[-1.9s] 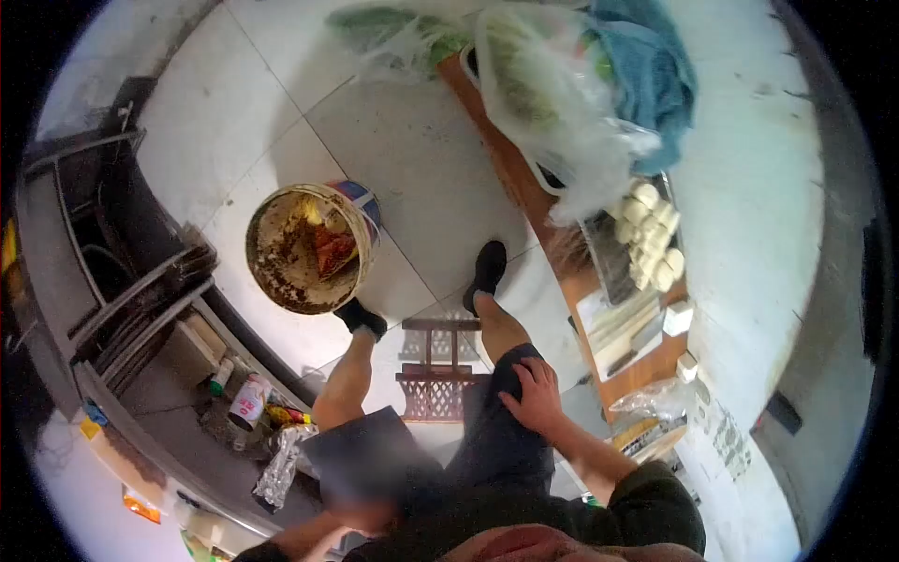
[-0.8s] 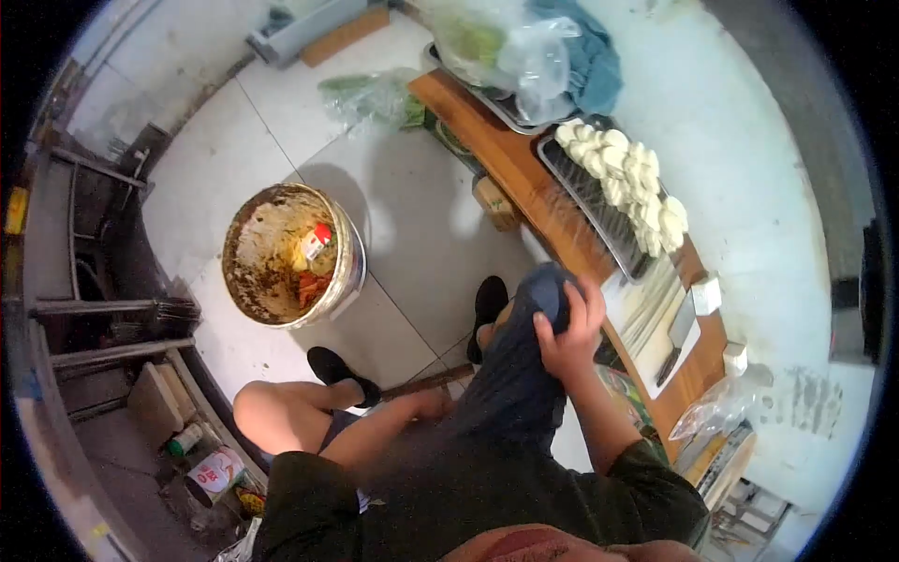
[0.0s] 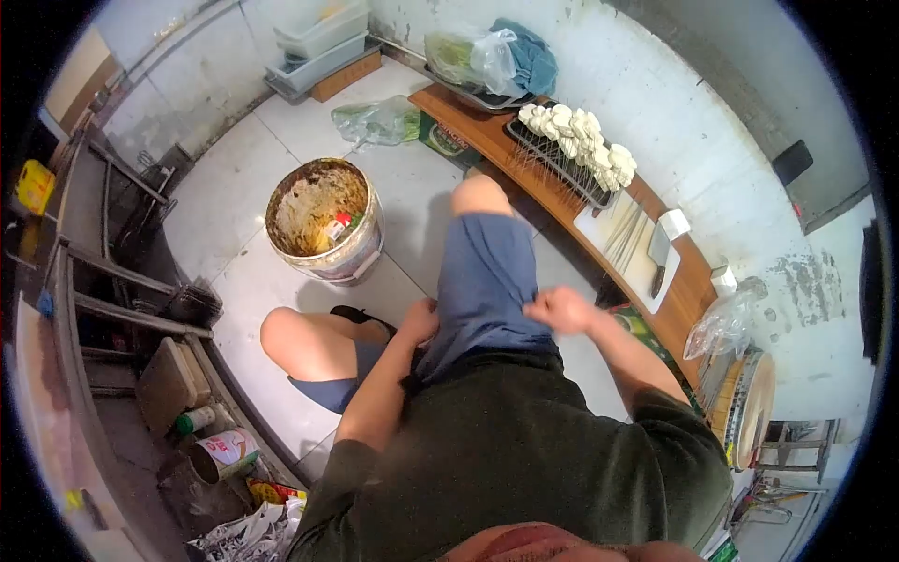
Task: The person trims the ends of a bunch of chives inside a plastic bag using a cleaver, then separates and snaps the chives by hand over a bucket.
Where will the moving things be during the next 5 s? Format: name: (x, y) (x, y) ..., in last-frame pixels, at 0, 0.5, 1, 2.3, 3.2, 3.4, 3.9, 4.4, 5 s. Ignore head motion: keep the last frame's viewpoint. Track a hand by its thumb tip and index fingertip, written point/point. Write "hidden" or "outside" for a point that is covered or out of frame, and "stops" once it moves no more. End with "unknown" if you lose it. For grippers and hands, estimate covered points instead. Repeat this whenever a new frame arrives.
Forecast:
translucent plastic bag: (473, 60) (473, 60) (468, 54) (445, 15) (422, 216) (430, 198) (431, 212) stops
bunch of green chives with red tie: (451, 58) (451, 58) (452, 58) (438, 13) (414, 212) (416, 204) (417, 215) stops
blue towel: (525, 58) (525, 58) (525, 58) (525, 58) (525, 58) (525, 58) (504, 58) (591, 96) (753, 232)
left hand: (442, 306)/(438, 306) (416, 259)/(408, 258) (386, 208)/(379, 203) (364, 204)/(358, 198) (362, 212)/(357, 204) (367, 212)/(362, 203) (372, 207)/(364, 200) (378, 204)/(373, 199) (665, 282)/(667, 232)
right hand: (525, 310)/(544, 315) (531, 151)/(551, 142) (495, 26)/(499, 34) outside (420, 194)/(420, 193) (442, 150)/(432, 139) (525, 57)/(537, 53) outside (819, 153)/(823, 153)

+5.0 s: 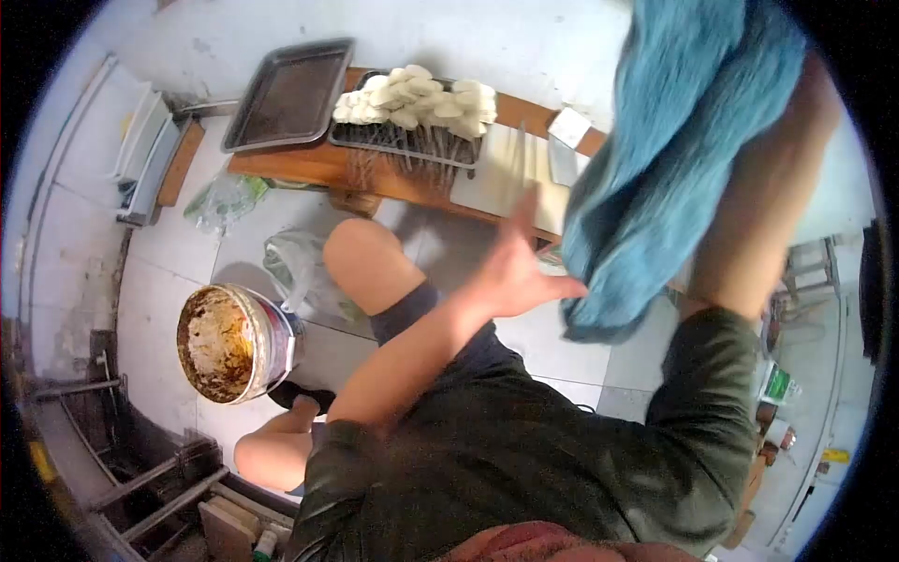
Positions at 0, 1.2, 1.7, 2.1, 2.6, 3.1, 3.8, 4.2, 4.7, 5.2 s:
blue towel: (674, 155) (290, 282) (225, 463) (175, 471) (176, 506) (205, 550) (222, 544) stops
left hand: (561, 293)/(542, 219) (201, 342)/(202, 321) (229, 450)/(212, 429) (216, 471)/(192, 445) (194, 497)/(177, 490) (204, 560)/(211, 561) (183, 484)/(180, 479) (213, 418)/(204, 405) (228, 382)/(229, 380) (233, 374)/(233, 373)

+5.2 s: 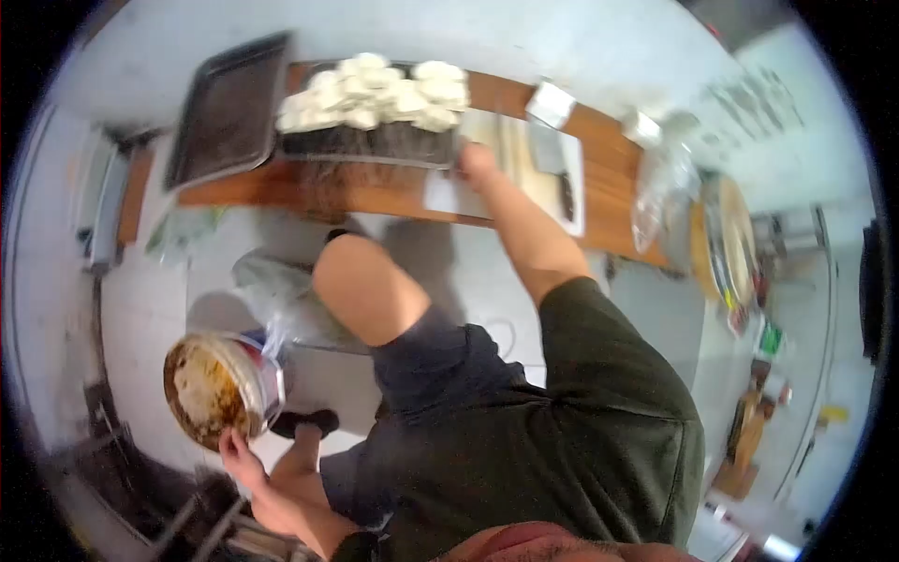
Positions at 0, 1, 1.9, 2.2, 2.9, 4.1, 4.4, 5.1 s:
left hand: (231, 430)/(231, 427) (231, 429)/(230, 427) (241, 495)/(235, 495) (241, 494)/(235, 495) (259, 485)/(246, 482) (253, 474)/(248, 475) stops
right hand: (460, 140)/(453, 149) (429, 242)/(426, 247) (334, 292)/(332, 253) (326, 299)/(320, 263) (300, 286)/(294, 258) (308, 297)/(303, 273) (311, 279)/(308, 262) (265, 229)/(274, 201)

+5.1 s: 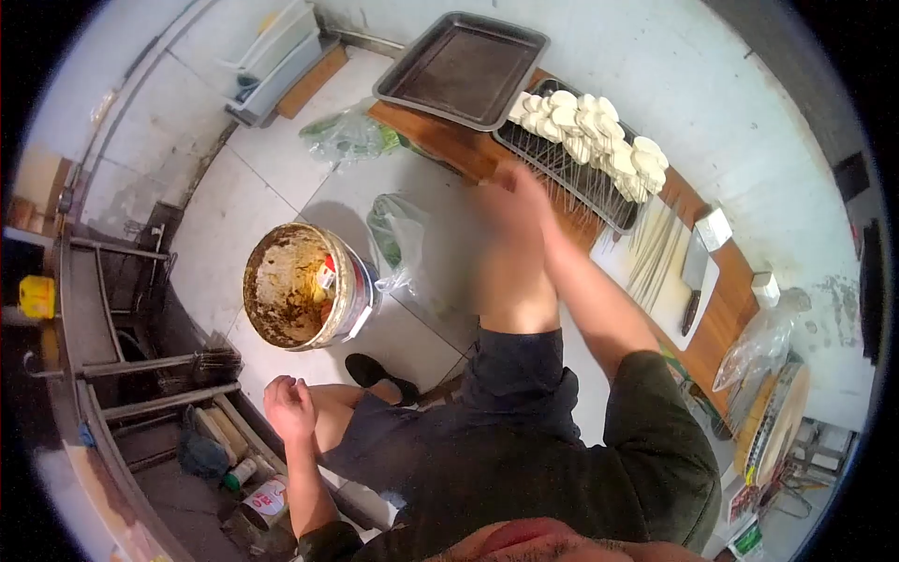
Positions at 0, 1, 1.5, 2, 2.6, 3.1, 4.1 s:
empty dark metal baking tray: (462, 70) (359, 15) (321, 48) (422, 42) (453, 69) (469, 69) (469, 69)
left hand: (300, 383)/(293, 382) (277, 387)/(270, 386) (273, 388)/(266, 387) unknown
right hand: (486, 186)/(500, 171) (410, 50)/(426, 44) (349, 46)/(362, 34) (450, 93)/(461, 92) (482, 110)/(488, 115) (495, 216)/(497, 202) (438, 251)/(437, 248)

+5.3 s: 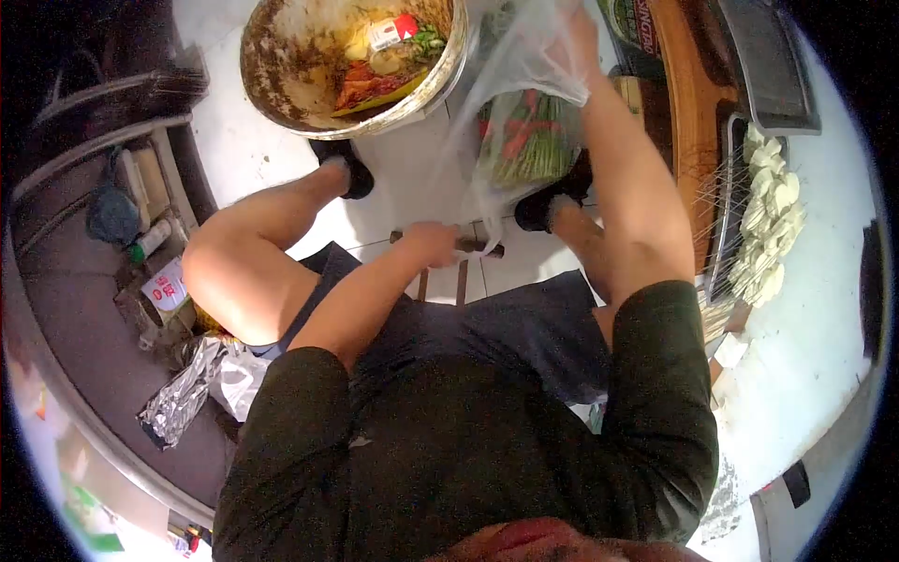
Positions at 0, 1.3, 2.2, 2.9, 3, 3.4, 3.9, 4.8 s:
translucent plastic bag: (523, 119) (541, 97) (514, 126) stops
cleaver with dark handle: (694, 382) (694, 382) (696, 359) (713, 418) (735, 442) (778, 332) (561, 155) (535, 142)
left hand: (457, 261)/(461, 231) (493, 144)/(493, 130) (355, 220)/(349, 198) (542, 249)/(545, 207) (534, 231)/(529, 190) (538, 225)/(541, 211) (511, 125)/(514, 116) (510, 127)/(507, 116)
right hand: (528, 34)/(541, 13) (537, 155)/(540, 155) (664, 373)/(663, 378) (683, 425)/(678, 430) (692, 442)/(688, 445) (687, 393)/(700, 382) (555, 224)/(567, 222) (526, 197)/(542, 194)

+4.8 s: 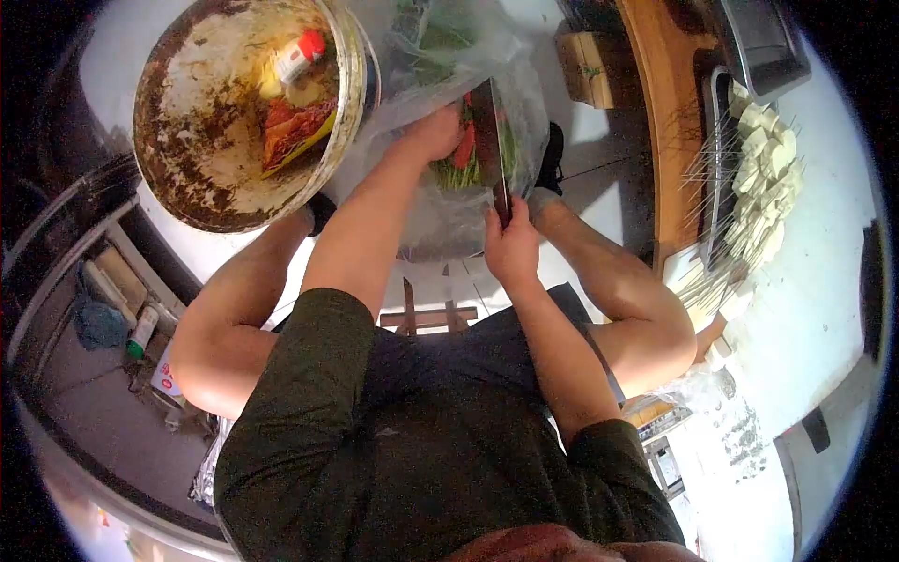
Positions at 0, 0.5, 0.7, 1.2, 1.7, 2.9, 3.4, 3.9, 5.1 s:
translucent plastic bag: (461, 126) (461, 126) (461, 126) (461, 126) (461, 126) (461, 126) (461, 126) (457, 120) (473, 165)
cleaver with dark handle: (490, 140) (485, 140) (483, 137) (480, 135) (480, 135) (489, 139) (481, 137) (503, 133) (686, 336)
left hand: (460, 125)/(453, 112) (464, 129)/(456, 115) (464, 129)/(456, 116) (460, 125)/(454, 109) (465, 122)/(461, 109) (459, 130)/(452, 117) (462, 132)/(457, 115) (444, 136)/(438, 120) (365, 187)/(350, 187)
right hand: (493, 210)/(510, 199) (487, 216)/(504, 204) (484, 208)/(502, 197) (480, 201)/(499, 191) (478, 195)/(496, 186) (488, 202)/(506, 192) (481, 206)/(500, 193) (501, 211)/(516, 199) (655, 338)/(650, 342)

